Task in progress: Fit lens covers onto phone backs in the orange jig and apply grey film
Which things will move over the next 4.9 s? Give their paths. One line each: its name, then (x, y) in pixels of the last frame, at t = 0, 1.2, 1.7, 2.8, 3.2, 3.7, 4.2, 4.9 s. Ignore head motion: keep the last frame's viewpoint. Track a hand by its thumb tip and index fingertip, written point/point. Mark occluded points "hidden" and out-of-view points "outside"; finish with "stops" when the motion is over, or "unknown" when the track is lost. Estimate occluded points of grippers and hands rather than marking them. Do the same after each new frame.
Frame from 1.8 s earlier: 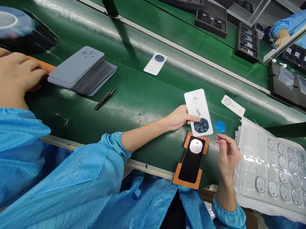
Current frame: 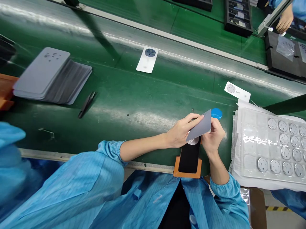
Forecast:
white phone back panel: (200, 125) (201, 118) (184, 99) (195, 155) (192, 155) (192, 154) (223, 135) (237, 87)
round lens cover: (193, 139) (193, 139) (193, 139) hidden hidden hidden hidden (218, 94)
left hand: (197, 132)/(206, 118) (196, 123)/(203, 113) (181, 98)/(185, 98) (184, 149)/(190, 143) (181, 152)/(189, 142) (181, 156)/(188, 146) (198, 132)/(199, 124) (220, 98)/(210, 93)
right hand: (204, 122)/(202, 123) (204, 117)/(200, 117) (222, 118)/(220, 120) (203, 149)/(195, 142) (200, 150)/(193, 136) (201, 159)/(195, 143) (219, 136)/(215, 130) (219, 116)/(220, 109)

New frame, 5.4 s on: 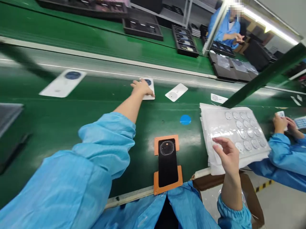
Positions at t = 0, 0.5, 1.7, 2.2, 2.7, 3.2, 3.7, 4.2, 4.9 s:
white phone back panel: (148, 88) (153, 89) (153, 121) (142, 116) (157, 123) (163, 128) (166, 129) (167, 130) (161, 158)
round lens cover: (229, 116) (231, 115) (168, 148) (168, 148) (168, 148) (168, 148) (168, 148) (168, 148) hidden
left hand: (165, 88)/(144, 82) (166, 83)/(154, 81) (162, 121)/(162, 116) (164, 124)/(163, 125) (164, 126)/(172, 127) (167, 133)/(175, 123) (170, 137)/(174, 123) (172, 137)/(176, 124) (156, 158)/(166, 149)
right hand: (215, 147)/(216, 141) (228, 118)/(230, 114) (181, 136)/(178, 132) (172, 128)/(173, 124) (171, 128)/(172, 127) (174, 127)/(172, 128) (175, 126)/(173, 127) (175, 126)/(173, 129) (184, 139)/(181, 132)

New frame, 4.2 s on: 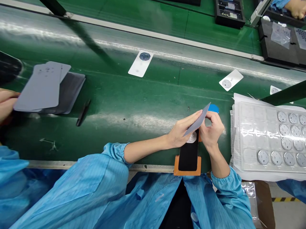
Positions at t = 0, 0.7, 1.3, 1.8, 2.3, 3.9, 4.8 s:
white phone back panel: (198, 121) (187, 151) (190, 152) (189, 151) (190, 154) (217, 110) (214, 78)
white phone back panel: (141, 64) (141, 64) (141, 64) (141, 64) (141, 64) (141, 64) (174, 63)
round lens cover: (191, 137) hidden hidden hidden hidden (198, 119) (211, 85)
left hand: (198, 128)/(204, 114) (180, 146)/(191, 139) (182, 147)/(187, 140) (180, 152)/(187, 141) (182, 151)/(189, 142) (195, 118)/(189, 120) unknown
right hand: (203, 116)/(200, 118) (210, 132)/(209, 125) (199, 146)/(190, 140) (199, 153)/(191, 138) (201, 154)/(189, 147) (200, 122)/(202, 120) (238, 151)/(238, 147)

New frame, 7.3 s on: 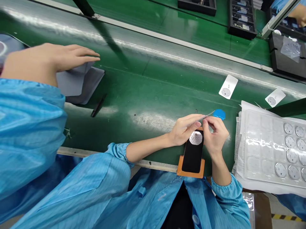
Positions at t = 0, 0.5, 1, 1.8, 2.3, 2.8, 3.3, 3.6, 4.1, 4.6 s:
white phone back panel: (202, 118) (203, 120) (193, 105) (197, 152) (194, 152) (195, 150) (195, 154) (233, 133) (223, 127) (235, 123)
round lens cover: (196, 138) (196, 138) (196, 138) hidden hidden hidden hidden hidden hidden (212, 123)
left hand: (199, 124)/(207, 117) (200, 126)/(206, 120) (195, 113)/(199, 112) (186, 144)/(194, 141) (189, 146)/(191, 142) (187, 149)/(192, 143) (183, 160)/(193, 145) (204, 130)/(205, 121) (211, 129)/(214, 129) (208, 124)/(204, 125)
right hand: (206, 120)/(203, 121) (208, 121)/(205, 125) (229, 120)/(229, 124) (206, 150)/(199, 142) (203, 149)/(196, 137) (204, 157)/(198, 142) (206, 158)/(197, 145) (226, 134)/(220, 126) (223, 125)/(215, 124) (215, 126)/(217, 122)

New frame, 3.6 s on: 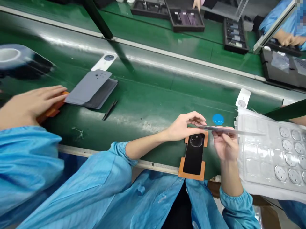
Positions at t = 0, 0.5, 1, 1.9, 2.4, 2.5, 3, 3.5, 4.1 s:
white phone back panel: (227, 130) (219, 126) (228, 122) (224, 114) (232, 127) (230, 127) (222, 88) stops
round lens cover: hidden hidden (210, 123) (210, 120) (215, 108) (216, 105) (221, 93) stops
round lens cover: (280, 173) (280, 173) (280, 173) (280, 173) (280, 173) (280, 173) (280, 173) (283, 175) (285, 177)
left hand: (203, 130)/(204, 123) (209, 128)/(211, 129) (207, 126)/(203, 127) (209, 127)/(204, 126) (209, 126)/(208, 128) (209, 129)/(205, 130) (207, 88)/(204, 84) (194, 98)/(191, 101) (197, 101)/(194, 102)
right hand: (223, 134)/(218, 127) (221, 127)/(214, 127) (213, 128)/(215, 125) (210, 126)/(212, 123) (209, 129)/(209, 129) (208, 128)/(208, 129) (210, 124)/(210, 121) (248, 152)/(245, 152) (283, 175)/(292, 178)

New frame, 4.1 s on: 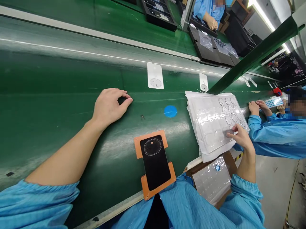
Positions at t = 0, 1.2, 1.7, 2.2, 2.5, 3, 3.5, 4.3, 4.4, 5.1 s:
white phone back panel: hidden hidden outside outside outside (131, 131) (112, 108) (150, 116) (149, 116) (153, 122)
round lens cover: (229, 134) (150, 147) stops
left hand: (134, 98)/(131, 99) (150, 145)/(155, 135) (0, 78)/outside unknown
right hand: (228, 133)/(233, 131) (157, 146)/(153, 143) (156, 149)/(154, 144) (155, 147)/(154, 143) (157, 146)/(156, 138) (151, 128)/(154, 122) (159, 118)/(167, 110) (161, 117)/(159, 118) (161, 117)/(159, 118) (163, 118)/(162, 122)

